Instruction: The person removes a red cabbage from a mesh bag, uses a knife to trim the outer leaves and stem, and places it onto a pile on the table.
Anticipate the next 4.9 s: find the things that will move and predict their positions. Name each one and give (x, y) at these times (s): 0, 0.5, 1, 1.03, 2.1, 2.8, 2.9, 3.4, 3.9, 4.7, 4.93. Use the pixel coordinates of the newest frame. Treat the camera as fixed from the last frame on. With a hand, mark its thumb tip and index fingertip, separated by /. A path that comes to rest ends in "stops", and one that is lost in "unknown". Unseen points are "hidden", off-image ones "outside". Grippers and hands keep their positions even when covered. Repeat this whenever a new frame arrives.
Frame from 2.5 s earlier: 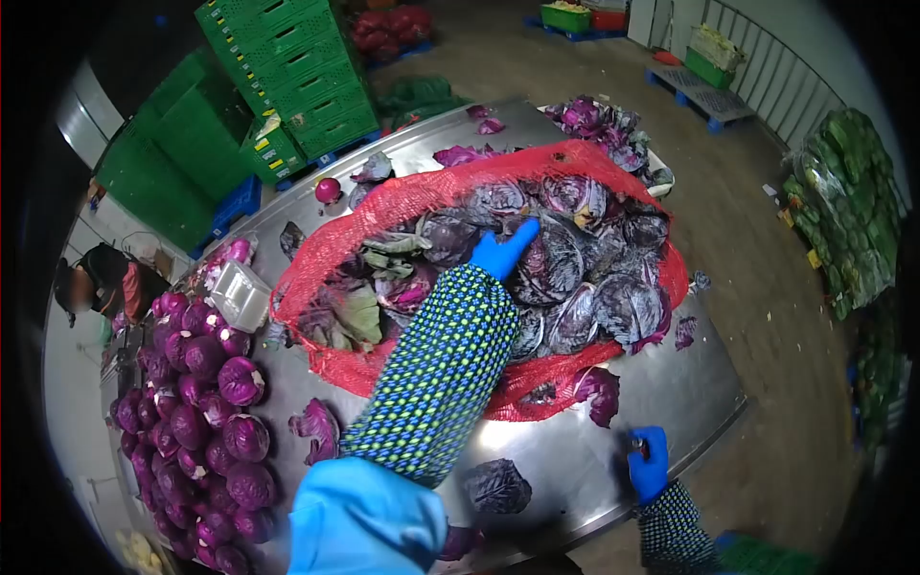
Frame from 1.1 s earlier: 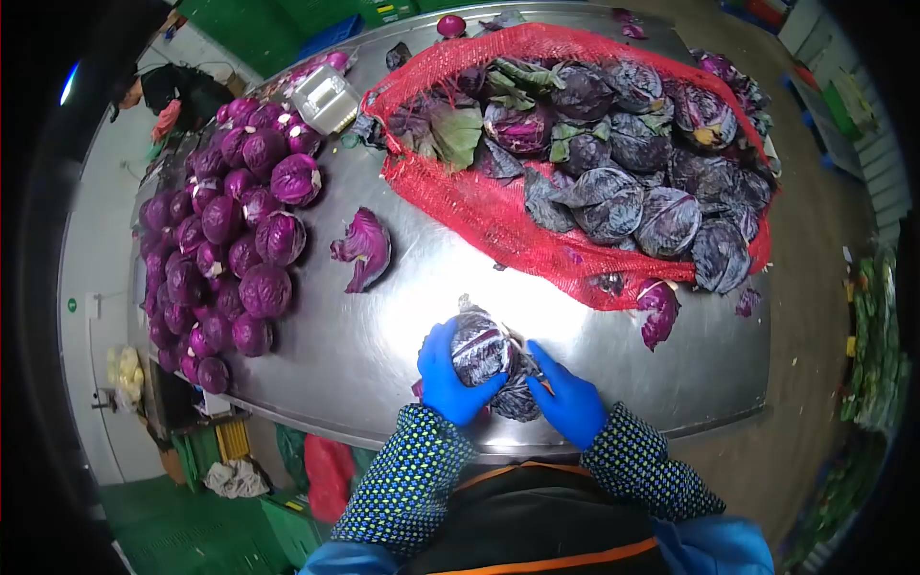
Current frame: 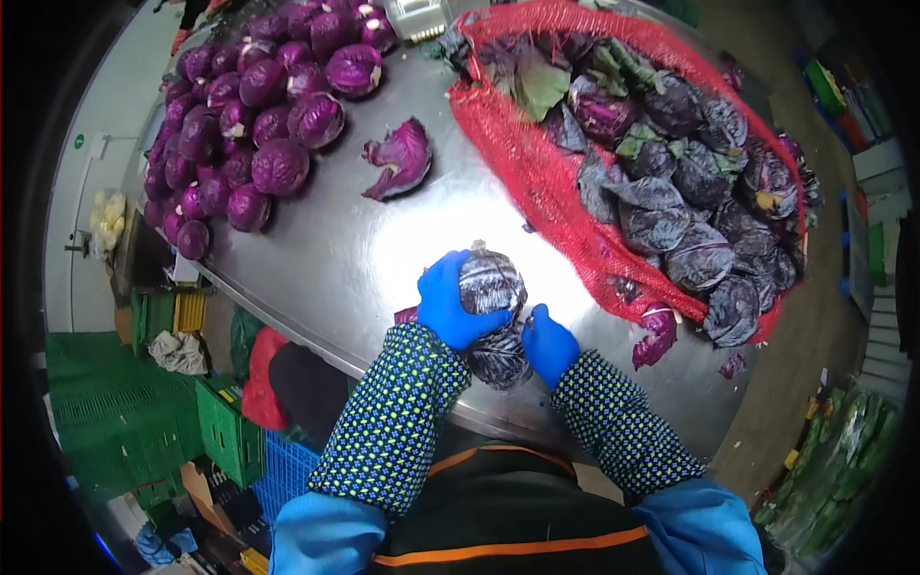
red cabbage: (486, 286) (474, 342) (472, 360) (478, 358) (490, 326) (477, 377) (475, 377) (472, 386) (485, 384) (485, 378) (487, 371)
curved knife with red handle: (523, 322) (549, 323) (538, 346) (532, 347) (523, 261) (503, 352) (483, 344) (503, 316) (533, 385) (533, 328) (495, 337)
small gray-purple cabbage leaf: hidden (415, 298) (329, 228) stops
left hand: (502, 315)/(466, 254) (423, 317)/(402, 283) (487, 381)/(439, 329) (486, 377)/(439, 323) (497, 338)/(470, 294) (489, 395)/(449, 340) (489, 395)/(451, 337) (478, 405)/(448, 333) (440, 349)/(433, 332) (495, 417)/(465, 346) (503, 405)/(465, 335)
right hand: (525, 327)/(534, 319) (521, 351)/(528, 328) (532, 357)/(537, 327) (527, 358)/(530, 327) (522, 279)/(528, 269) (516, 383)/(513, 348) (507, 369)/(504, 336) (511, 335)/(510, 326) (511, 398)/(525, 364) (537, 362)/(538, 334) (518, 379)/(517, 346)

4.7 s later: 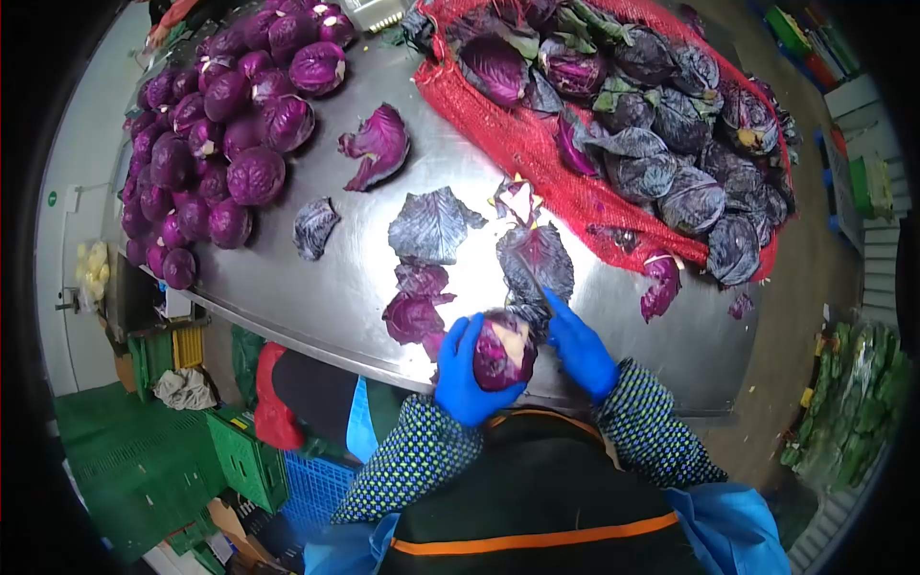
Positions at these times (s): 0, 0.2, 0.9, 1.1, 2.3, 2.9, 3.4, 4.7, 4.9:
red cabbage: (500, 351) (501, 343) (505, 330) (507, 351) (514, 339) (528, 364) (468, 348) (499, 321) (507, 311)
curved knife with red handle: (540, 292) (504, 306) (514, 289) (537, 293) (558, 283) (620, 296) (640, 270) (554, 285) (551, 298)
left hand: (517, 389)/(475, 320) (523, 376)/(473, 310) (527, 364)/(474, 301) (523, 382)/(482, 321) (510, 347)/(474, 322) (536, 396)/(501, 331) (514, 406)/(409, 322) (509, 374)/(464, 274) (526, 349)/(475, 279)
right hand: (551, 325)/(546, 297) (534, 346)/(527, 312) (535, 317)/(525, 298) (540, 303)/(532, 292) (549, 320)/(547, 304) (592, 299)/(590, 291) (584, 287)/(576, 273) (546, 292)/(527, 295) (574, 341)/(561, 305)

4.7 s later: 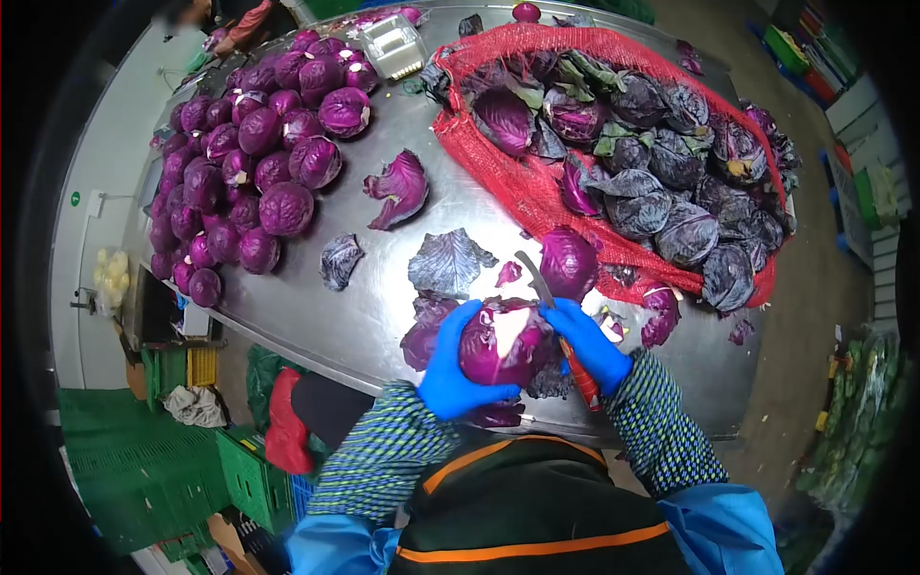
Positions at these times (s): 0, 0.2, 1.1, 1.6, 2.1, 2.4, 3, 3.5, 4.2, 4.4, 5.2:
red cabbage: (505, 345) (514, 339) (528, 345) (507, 320) (525, 355) (529, 375) (513, 355) (507, 373) (478, 355) (474, 346) (505, 340)
curved knife with red handle: (553, 313) (553, 327) (563, 295) (574, 292) (593, 325) (593, 328) (615, 387) (588, 341) (628, 300) (583, 333) (619, 323)
left hand: (513, 392)/(475, 304) (530, 374)/(485, 310) (541, 379)/(507, 316) (532, 368)/(447, 288) (447, 281)/(445, 264) (521, 384)/(529, 326) (453, 346)/(501, 331) (460, 376)/(489, 348) (446, 393)/(457, 319) (424, 371)/(460, 320) (495, 406)/(455, 309)
right hand: (546, 320)/(530, 323) (574, 366)/(561, 332) (554, 313)/(565, 280) (548, 332)/(547, 282) (573, 364)/(559, 310) (576, 373)/(551, 316) (581, 382)/(578, 357) (566, 368)/(570, 333) (583, 363)/(595, 293) (541, 354)/(537, 312) (575, 357)/(560, 306)

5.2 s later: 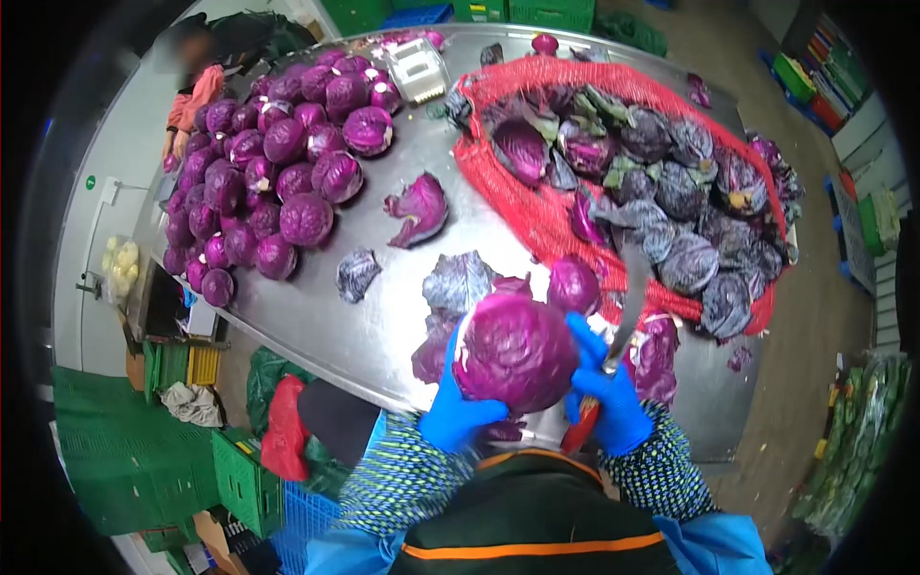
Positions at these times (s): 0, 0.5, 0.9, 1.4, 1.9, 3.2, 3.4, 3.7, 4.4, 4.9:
red cabbage: (515, 354) (533, 352) (525, 338) (527, 361) (557, 384) (511, 366) (533, 378) (557, 390) (504, 338) (487, 343)
curved knife with red handle: (620, 341) (558, 344) (527, 326) (603, 331) (601, 360) (612, 320) (589, 344) (648, 306) (617, 325) (601, 297)
left hand: (504, 412)/(469, 325) (547, 385)/(507, 329) (539, 374)/(504, 318) (542, 420)/(497, 356) (538, 416)/(556, 369) (475, 381)/(487, 348) (482, 372)/(521, 358) (528, 409)/(531, 354) (454, 351)/(485, 317) (405, 326)/(470, 298)
right hand: (579, 370)/(567, 325) (578, 386)/(574, 354) (567, 352)/(555, 328) (588, 326)/(585, 323) (587, 390)/(568, 355) (582, 377)/(594, 317) (569, 387)/(555, 336) (609, 324)/(600, 320) (599, 379)/(605, 338) (552, 369)/(543, 297)

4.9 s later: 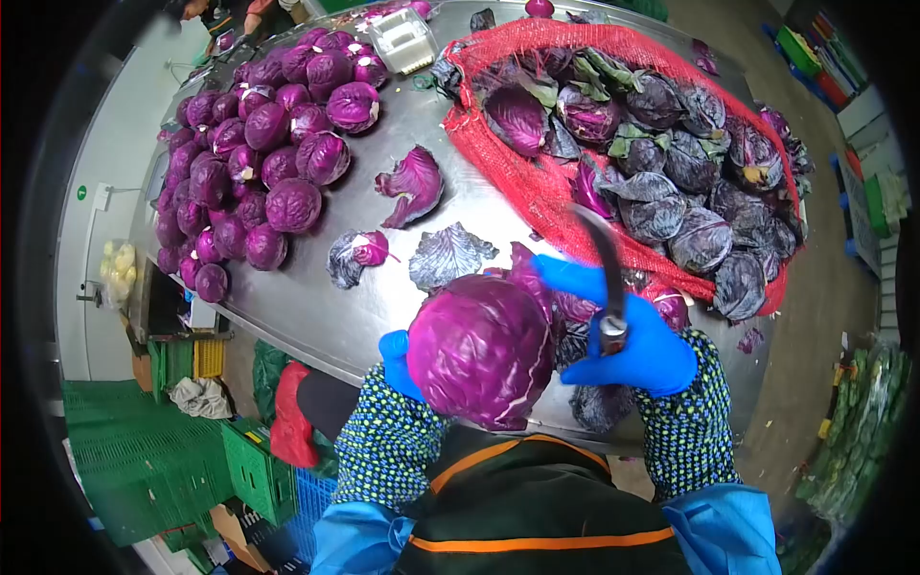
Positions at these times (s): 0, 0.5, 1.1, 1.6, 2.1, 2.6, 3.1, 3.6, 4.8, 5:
red cabbage: (480, 351) (480, 320) (484, 303) (425, 279) (356, 172) stops
red cabbage: (651, 207) (651, 207) (651, 207) (651, 207) (651, 207) (651, 209) (611, 267) (577, 293) (507, 328) (499, 355)
curved knife with red handle: (612, 292) (564, 318) (577, 277) (681, 344) (666, 359) (676, 184) (650, 242) (631, 241) (579, 315) (549, 337)
curled purple cabbage leaf: (413, 185) (413, 185) (413, 185) (413, 185) (488, 206) hidden hidden hidden hidden hidden
small gray-purple cabbage leaf: (345, 260) (345, 260) (345, 260) (345, 260) (345, 260) (345, 260) (379, 270) (471, 280) (464, 295) (464, 295)
left hand: (391, 327)/(463, 290) (412, 295)/(475, 277) (417, 315)/(473, 277) (463, 281)/(453, 252) (526, 259)/(520, 224) unknown
right hand: (556, 374)/(544, 293) (555, 388)/(556, 369) (551, 328)/(559, 278) (678, 354)/(674, 344) (655, 366)/(651, 353) (663, 184)/(668, 173) (633, 266)/(638, 247) (622, 253)/(609, 247) (557, 333)/(562, 330) (528, 361)/(539, 333)

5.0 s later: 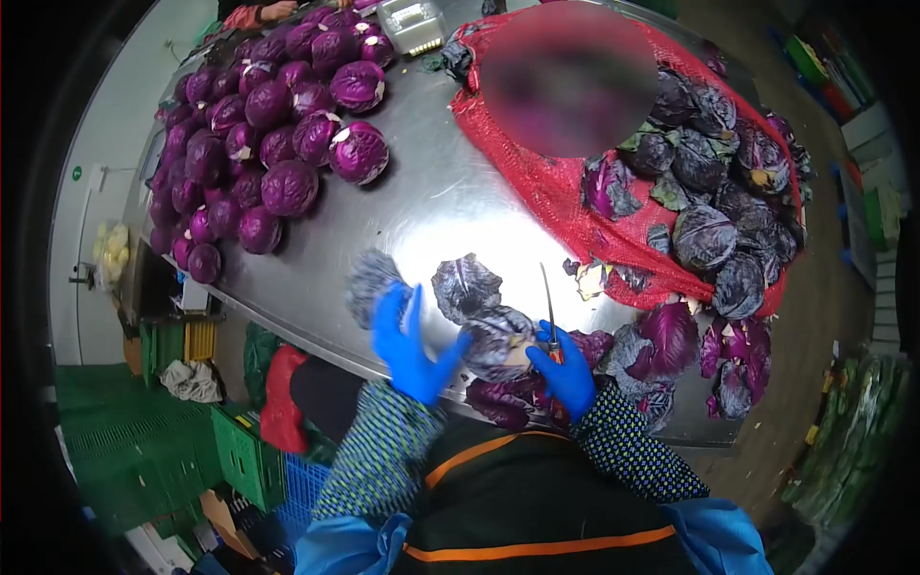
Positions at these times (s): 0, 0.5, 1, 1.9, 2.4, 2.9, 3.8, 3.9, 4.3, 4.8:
red cabbage: (499, 344) (500, 344) (495, 336) (501, 311) (513, 350) (531, 364) (519, 359) (515, 363) (488, 323) (530, 356)
curved knife with red handle: (552, 328) (543, 338) (528, 292) (513, 285) (599, 257) (546, 318) (556, 313) (570, 312) (575, 267) (573, 339)
round gray-purple cabbage leaf: (374, 286) (345, 279) stops
left hand: (482, 346)/(444, 296) (518, 364)/(470, 315) (514, 355)/(460, 311) (520, 335)/(481, 280) (491, 375)/(485, 282) (540, 392)/(523, 326) (524, 380)/(504, 323) (514, 390)/(496, 328) (470, 381)/(448, 274) (540, 381)/(502, 322)
right hand: (530, 351)/(541, 323) (540, 354)/(544, 318) (537, 334)/(534, 305) (538, 313)/(529, 283) (582, 279)/(583, 271) (576, 367)/(572, 333) (548, 329)/(557, 308) (553, 323)/(562, 313) (566, 309)/(571, 269) (580, 371)/(579, 335)

